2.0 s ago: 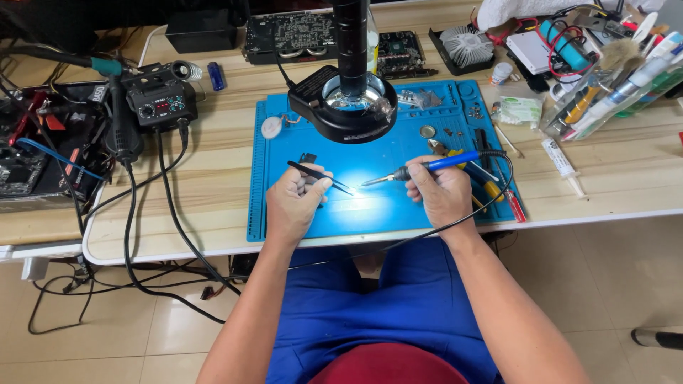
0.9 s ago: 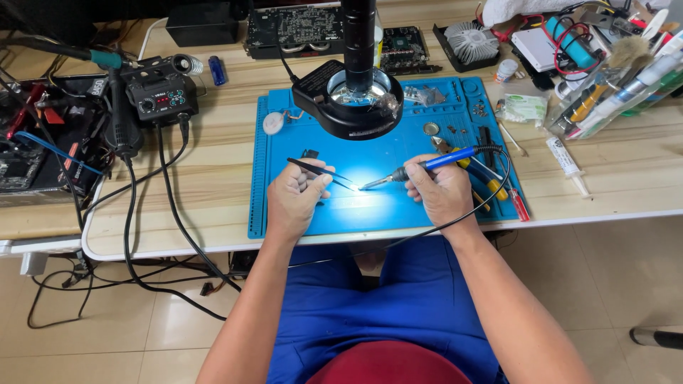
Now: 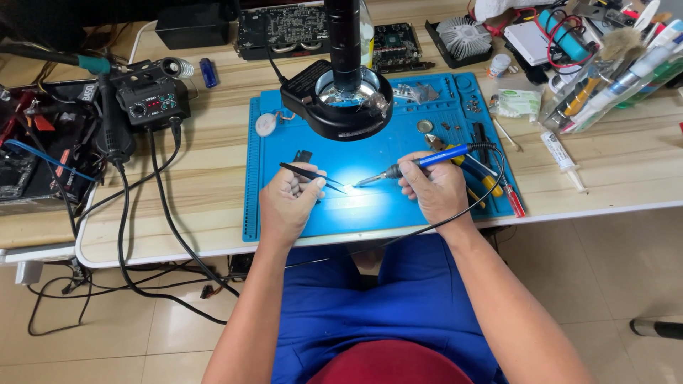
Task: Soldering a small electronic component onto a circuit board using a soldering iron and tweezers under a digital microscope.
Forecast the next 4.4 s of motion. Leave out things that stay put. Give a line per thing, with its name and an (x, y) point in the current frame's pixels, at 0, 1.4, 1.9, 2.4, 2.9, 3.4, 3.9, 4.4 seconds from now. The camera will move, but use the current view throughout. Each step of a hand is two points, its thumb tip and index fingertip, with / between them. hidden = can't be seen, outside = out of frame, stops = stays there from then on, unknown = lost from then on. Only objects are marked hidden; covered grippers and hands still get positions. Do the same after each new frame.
right hand: (403, 163)/(400, 165) (408, 163)/(403, 165) (408, 163)/(403, 165) (404, 170)/(399, 168) (401, 178)/(396, 170) stops

